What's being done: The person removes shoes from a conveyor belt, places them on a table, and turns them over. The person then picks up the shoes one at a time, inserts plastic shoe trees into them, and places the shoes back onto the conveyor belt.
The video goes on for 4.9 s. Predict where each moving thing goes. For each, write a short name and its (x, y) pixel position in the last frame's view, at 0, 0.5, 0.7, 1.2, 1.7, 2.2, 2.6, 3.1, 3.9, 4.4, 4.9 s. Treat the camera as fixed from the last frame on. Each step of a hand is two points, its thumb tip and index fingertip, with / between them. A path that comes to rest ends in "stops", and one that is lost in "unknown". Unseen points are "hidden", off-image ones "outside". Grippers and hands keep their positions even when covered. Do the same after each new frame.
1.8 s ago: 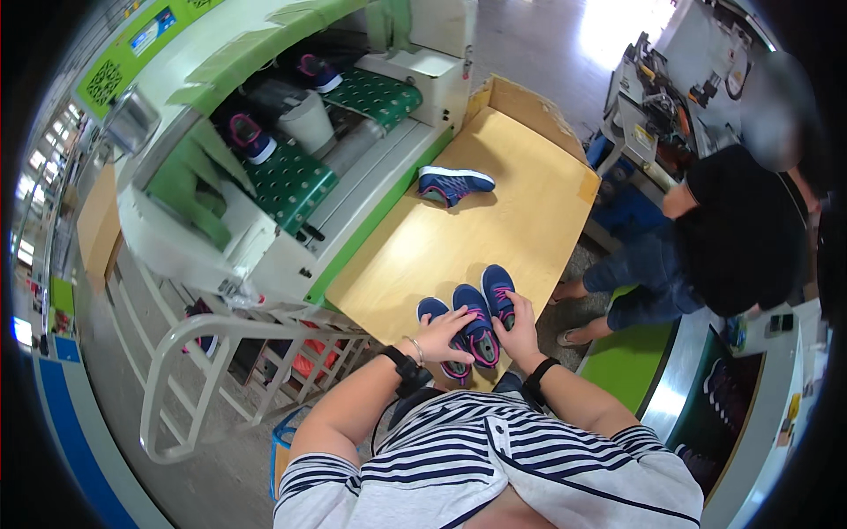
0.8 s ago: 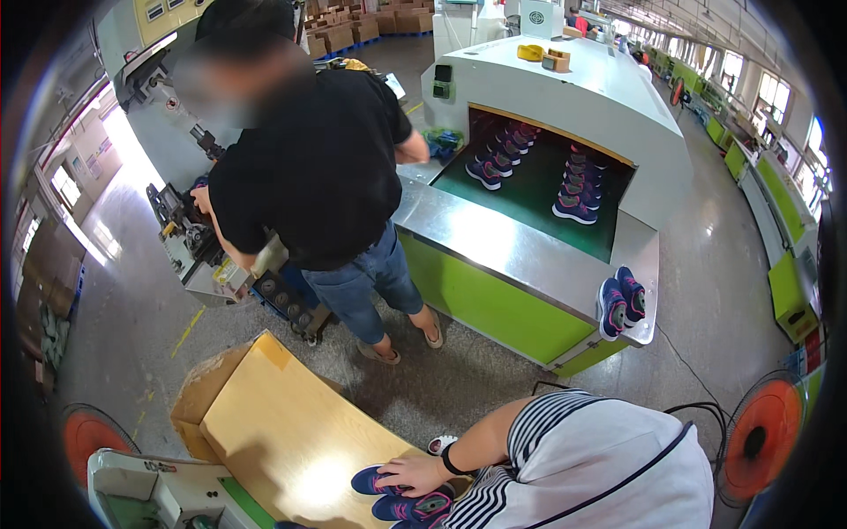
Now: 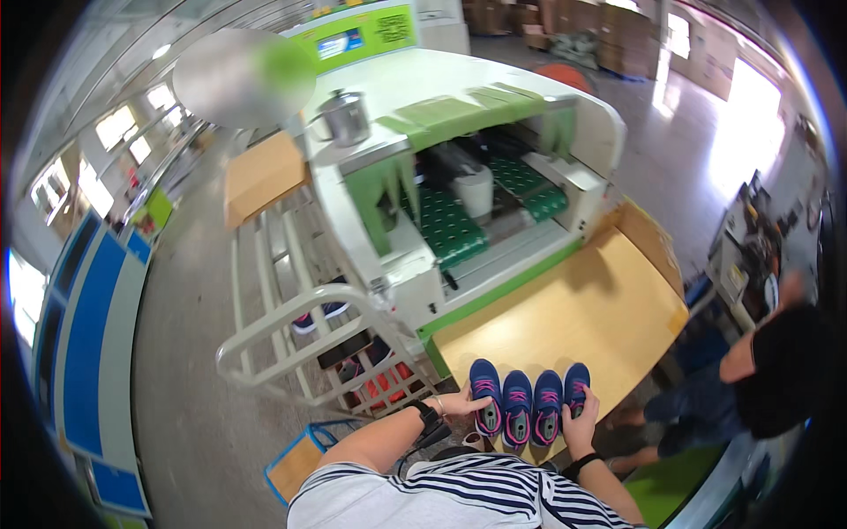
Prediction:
navy sneaker with pink laces: (577, 390) (579, 394) (575, 386) (577, 394) (565, 393) (572, 396) (571, 270) (511, 173) stops
navy sneaker with pink laces: (547, 407) (547, 407) (547, 407) (547, 407) (547, 407) (547, 407) (547, 407) (547, 407) (550, 406) (577, 382) (584, 381)
navy sneaker with pink laces: hidden (594, 281) (594, 281) (594, 281) (582, 270) (610, 272) (519, 231) (440, 206) stops
left hand: (492, 399)/(479, 381) (517, 410)/(510, 385) (509, 407)/(502, 385) (517, 392)/(504, 378) (564, 295)/(536, 279) (589, 292)/(576, 275) (496, 269)/(475, 247) (488, 315)/(466, 289) (503, 390)/(499, 371) (483, 337)/(498, 301) (508, 359)/(495, 326)
right hand: (568, 408)/(587, 388) (569, 411)/(590, 390) (564, 405)/(583, 384) (560, 417)/(587, 393) (550, 425)/(576, 397) (555, 426)/(578, 398) (573, 297)/(589, 271) (528, 297)/(537, 267) (541, 430)/(562, 401) (563, 408)/(589, 384) (570, 407)/(594, 384)

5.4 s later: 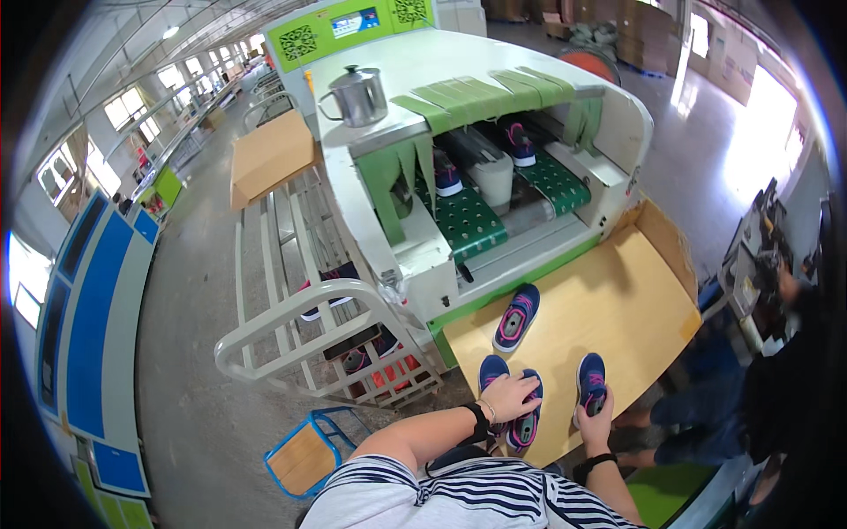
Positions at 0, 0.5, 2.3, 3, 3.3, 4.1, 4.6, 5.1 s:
navy sneaker with pink laces: (592, 385) hidden (597, 379) (601, 226) (561, 163) (535, 149) stops
navy sneaker with pink laces: hidden hidden (582, 307) (475, 226) (474, 221) (460, 188) stops
left hand: (539, 400)/(536, 383) (541, 393)/(536, 380) (583, 329)/(561, 308) (469, 235)/(484, 239) (473, 248)/(493, 256) (535, 403)/(533, 382) (539, 403)/(535, 384) (542, 400)/(535, 383)

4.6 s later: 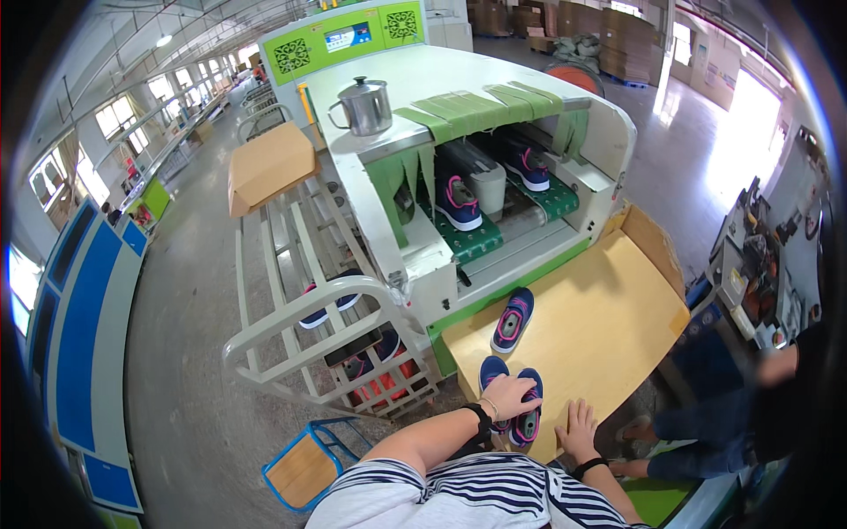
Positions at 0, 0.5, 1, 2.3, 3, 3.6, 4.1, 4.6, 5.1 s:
navy sneaker with pink laces: (527, 406) (527, 406) (527, 406) (527, 406) (527, 406) (530, 397) (578, 364) (553, 178) (527, 147)
navy sneaker with pink laces: hidden hidden hidden (599, 269) (585, 348) (519, 241) (457, 174) stops
navy sneaker with pink laces: hidden hidden hidden hidden hidden (591, 270) (591, 270) (591, 270) (589, 324)
left hand: (539, 401)/(533, 384) (541, 398)/(533, 384) (541, 403)/(533, 393) (520, 399)/(526, 391) (528, 398)/(528, 392) (491, 238)/(530, 245) (475, 273)/(498, 277) (527, 399)/(522, 389) (524, 398)/(522, 381)

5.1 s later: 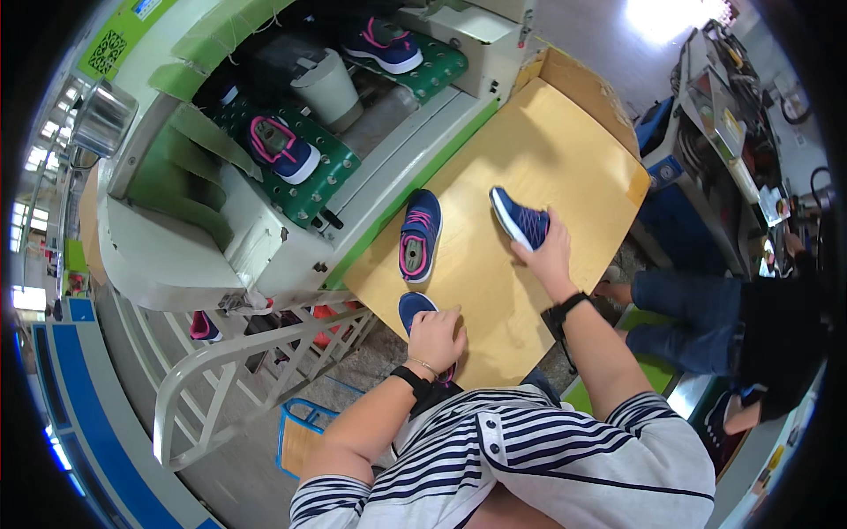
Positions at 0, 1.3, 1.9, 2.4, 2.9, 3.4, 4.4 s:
navy sneaker with pink laces: (420, 235) (468, 322) stops
navy sneaker with pink laces: (520, 221) (503, 303) (501, 305) (514, 292) (518, 303) stops
navy sneaker with pink laces: hidden hidden (567, 184) (567, 184) (567, 184) (570, 216) (549, 344)
left hand: (462, 330)/(454, 309) (472, 329)/(464, 300) (476, 334)/(467, 304) (479, 334)/(470, 304) (486, 347)/(476, 318) (473, 340)/(465, 309) (515, 280)/(517, 266)
right hand: (515, 246)/(548, 209) (489, 322)/(503, 294) (490, 326)/(507, 301) (508, 314)/(523, 288) (503, 193)/(527, 155) (552, 239)/(572, 210) (543, 344)/(538, 323)

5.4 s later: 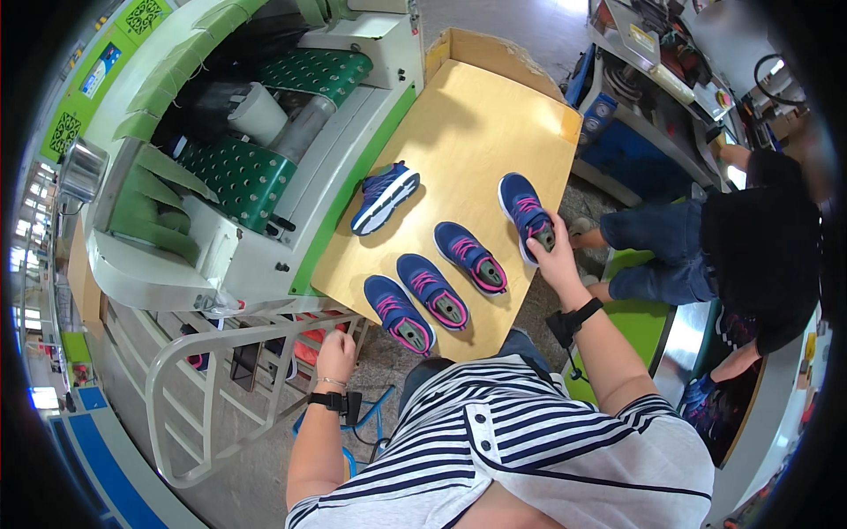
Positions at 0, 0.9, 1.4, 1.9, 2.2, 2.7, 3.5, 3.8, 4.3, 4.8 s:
navy sneaker with pink laces: (527, 217) (506, 219) (518, 206) (506, 217) (399, 89) (285, 69) stops
navy sneaker with pink laces: (385, 198) (414, 192) (437, 182) (263, 177) (254, 181) (224, 164) stops
navy sneaker with pink laces: hidden hidden hidden hidden (592, 115) (592, 115) (491, 186) (518, 213) (482, 244) (511, 252)
left hand: (350, 340)/(346, 337) (399, 218)/(381, 172) (392, 207)/(424, 202) (235, 195)/(271, 174) (237, 211)/(268, 194) (421, 299)/(406, 273) (436, 296)/(422, 278) (430, 292)/(416, 276) (441, 285)/(426, 271) (437, 286)/(424, 272)
right hand: (529, 245)/(545, 214) (510, 254)/(519, 216) (436, 252)/(460, 185) (513, 242)/(524, 209) (425, 105)/(432, 71) (350, 153)/(342, 114) (518, 183)/(516, 149) (511, 208)/(521, 179) (501, 258)/(506, 226) (517, 261)/(535, 233)

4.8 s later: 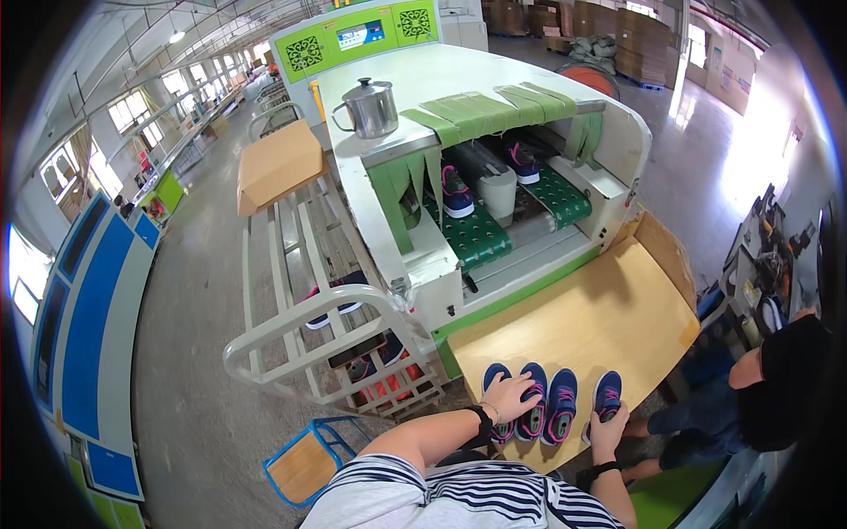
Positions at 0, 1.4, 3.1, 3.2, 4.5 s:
navy sneaker with pink laces: (606, 401) (628, 375) (586, 169) stops
navy sneaker with pink laces: hidden (542, 312) (504, 215) (507, 217) (519, 212)
left hand: (537, 398)/(532, 383) (556, 304)/(544, 324) (501, 203)/(513, 219) (503, 205)/(516, 220) (503, 225)/(521, 221)
right hand: (597, 416)/(622, 401) (586, 419)/(612, 405) (542, 422)/(550, 394) stops

